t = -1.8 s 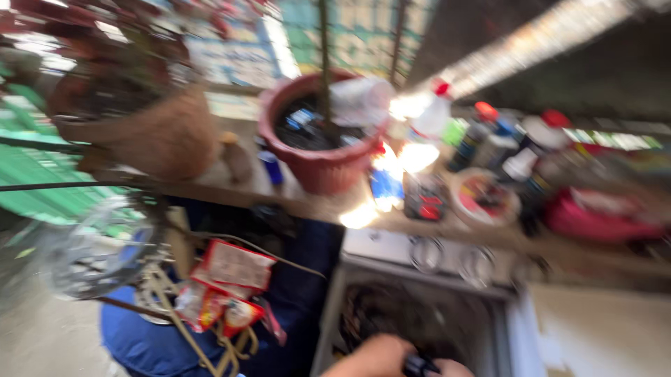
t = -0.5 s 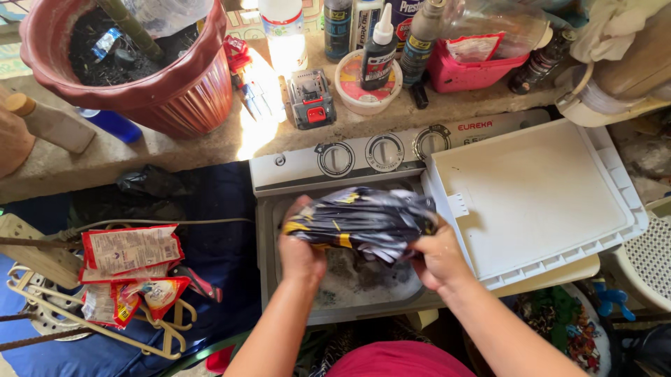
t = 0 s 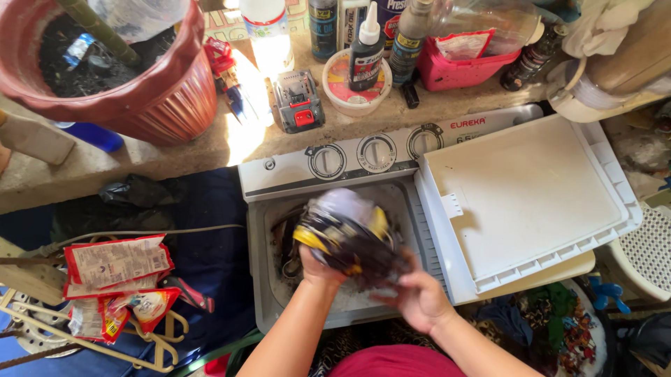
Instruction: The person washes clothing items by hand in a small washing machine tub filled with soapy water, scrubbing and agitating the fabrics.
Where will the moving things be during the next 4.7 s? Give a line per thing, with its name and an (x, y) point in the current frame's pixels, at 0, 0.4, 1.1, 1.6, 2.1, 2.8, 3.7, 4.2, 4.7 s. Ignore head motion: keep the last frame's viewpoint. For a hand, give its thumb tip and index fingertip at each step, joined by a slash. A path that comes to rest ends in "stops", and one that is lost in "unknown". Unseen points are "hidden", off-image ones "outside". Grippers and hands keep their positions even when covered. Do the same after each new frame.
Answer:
black, grey and yellow garment: (346, 237) (357, 247) (342, 280) (506, 332) hidden hidden hidden hidden hidden
yellow patterned garment: hidden hidden hidden hidden (348, 248) (353, 258) (339, 207) (329, 257) (348, 241)
left hand: (320, 223)/(339, 213) (321, 229)/(327, 225) (362, 251)/(369, 257) (363, 281)/(368, 254) (333, 229)/(333, 206) (332, 310)/(320, 306) (316, 216)/(315, 200) (340, 299)/(342, 277) (335, 238)/(334, 217)
right hand: (405, 270)/(384, 239) (397, 219)/(382, 217) (332, 317)/(343, 307) (559, 313)/(546, 307) (424, 291)/(421, 276) (355, 277)/(365, 276) (372, 232)/(389, 231) (343, 265)/(351, 264) (370, 231)/(347, 212)

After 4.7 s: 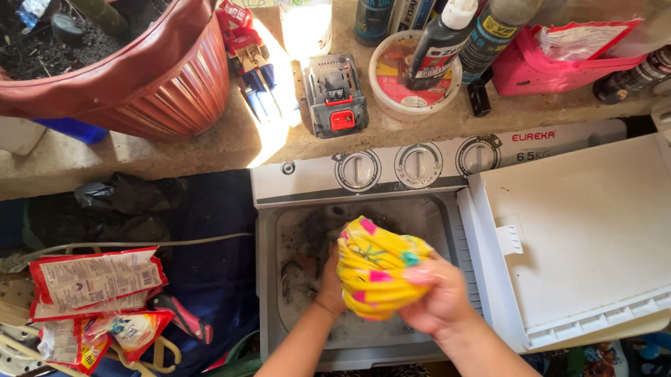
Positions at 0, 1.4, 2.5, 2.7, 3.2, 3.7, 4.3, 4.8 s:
yellow patterned garment: (377, 268) (363, 282) outside hidden hidden hidden hidden hidden
navy, pink and white patterned garment: (299, 274) (299, 274) (299, 274) (299, 274) (302, 277) (373, 286) (394, 274) (346, 287)
left hand: (360, 259)/(358, 230) (386, 260)/(389, 261) (320, 321)/(312, 311) (317, 324)/(317, 312) (317, 322)/(319, 302) (322, 288)/(316, 278) (386, 287)/(383, 267) (298, 298)/(305, 281)
right hand: (415, 274)/(385, 243) (356, 347)/(358, 335) outside (461, 352)/(452, 335) (344, 271)/(350, 266) (413, 284)/(428, 293) (430, 297)/(443, 302) (412, 305)/(405, 296)

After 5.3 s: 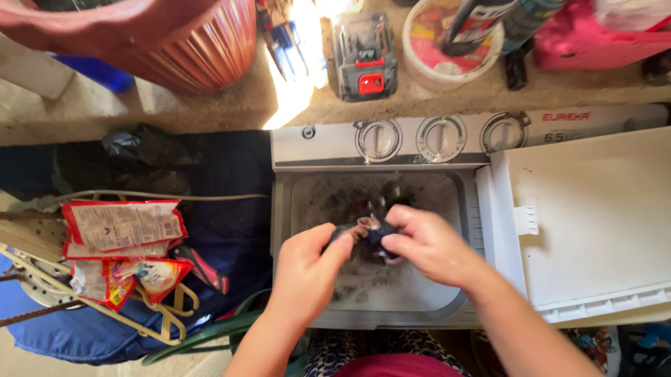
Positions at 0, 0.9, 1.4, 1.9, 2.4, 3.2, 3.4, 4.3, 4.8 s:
navy, pink and white patterned garment: (369, 235) (375, 245) (408, 252) (649, 304) (431, 218) (360, 272) (391, 273) (396, 237) (424, 253)
left hand: (347, 243)/(334, 260) (346, 285)/(349, 251) (395, 281)/(367, 204) (415, 270)/(425, 237) (365, 223)/(374, 206) (355, 284)/(349, 276) (376, 274)/(367, 272) (353, 223)/(338, 213) (411, 284)/(375, 204)
right hand: (390, 240)/(387, 240) (377, 260)/(386, 262) (434, 265)/(417, 257) unknown

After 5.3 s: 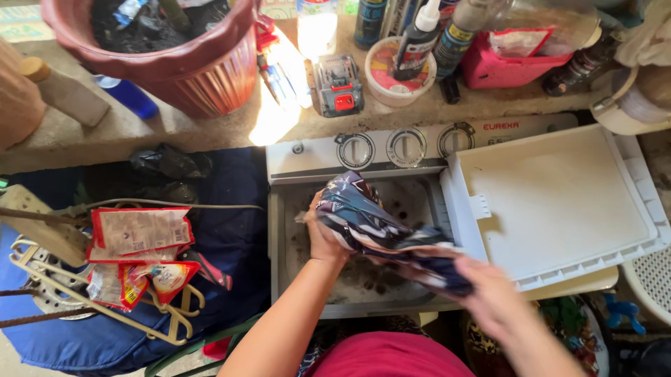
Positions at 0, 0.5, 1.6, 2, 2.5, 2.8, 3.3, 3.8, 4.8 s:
navy, pink and white patterned garment: (375, 230) (362, 240) (379, 256) (358, 243) (350, 253) (355, 262) (350, 265) outside hidden
left hand: (321, 197)/(341, 189) (327, 214)/(349, 205) (361, 233)/(360, 216) (329, 207)/(346, 208) (377, 236)/(374, 234) (371, 246)/(365, 248) (360, 249)/(379, 233) (486, 320)/(507, 289) (320, 294)/(318, 287)
right hand: (457, 256)/(444, 257) (389, 210)/(357, 213) (396, 208)/(365, 218) (372, 238)/(381, 225) (335, 300)/(334, 294) (330, 305)/(326, 303) (357, 321)/(353, 307) outside (417, 251)/(417, 228)

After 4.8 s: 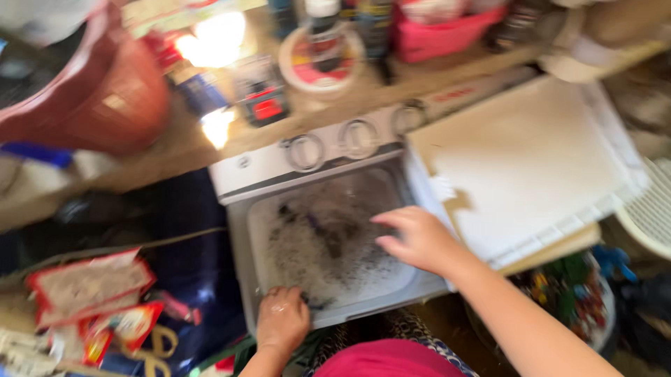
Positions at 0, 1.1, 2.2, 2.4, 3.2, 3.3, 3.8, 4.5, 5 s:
black and teal striped garment: hidden (357, 241) (335, 256) (325, 236) (338, 227) (341, 235) (355, 219) (345, 240) (304, 241)
left hand: (302, 301)/(300, 294) (300, 304)/(295, 303) (300, 299)/(294, 299) (301, 301)/(296, 295) (301, 297)/(296, 294) (300, 296)/(295, 292) (331, 261)/(314, 224) (306, 278)/(296, 248) (328, 244)/(311, 217)
right hand: (390, 241)/(387, 217) (376, 233)/(379, 225) (351, 266)/(354, 254) (336, 238)/(330, 226) (352, 240)/(359, 233) (350, 248)/(354, 244) (350, 205)/(348, 201) (360, 243)/(372, 239) (293, 243)/(281, 247)

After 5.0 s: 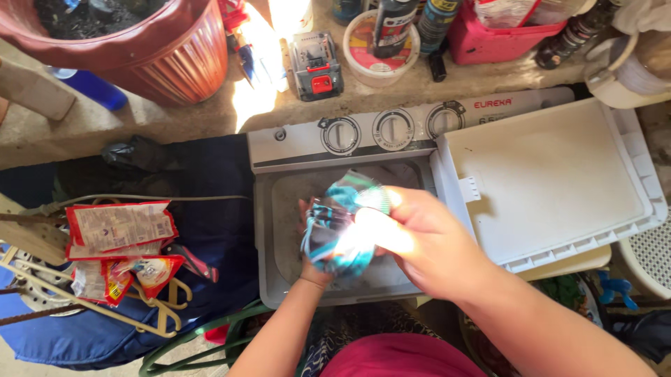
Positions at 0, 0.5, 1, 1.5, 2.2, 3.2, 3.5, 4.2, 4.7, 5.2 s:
black and teal striped garment: (341, 225) (355, 220) (355, 248) (343, 227) (354, 261) (625, 363) (549, 298) hidden hidden hidden
royal blue garment: hidden hidden hidden hidden hidden hidden hidden hidden (370, 233) (404, 170)
dark grey cloth: hidden hidden hidden hidden hidden hidden hidden hidden (333, 217) (336, 172)
left hand: (354, 234)/(342, 205) (320, 201)/(332, 201) (312, 212)/(308, 197) (352, 199)/(354, 203) (371, 231)/(369, 233) (350, 252)/(344, 242) (331, 238)/(321, 231) (330, 244)/(330, 223) (333, 233)/(326, 226) (344, 181)/(335, 188)
right hand: (364, 221)/(348, 223) (427, 211)/(408, 222) (396, 204)/(368, 200) (363, 263)/(367, 251) (311, 291)/(303, 283) outside (590, 292)/(603, 288) (365, 247)/(369, 243) (391, 240)/(396, 240) (426, 179)/(422, 171)

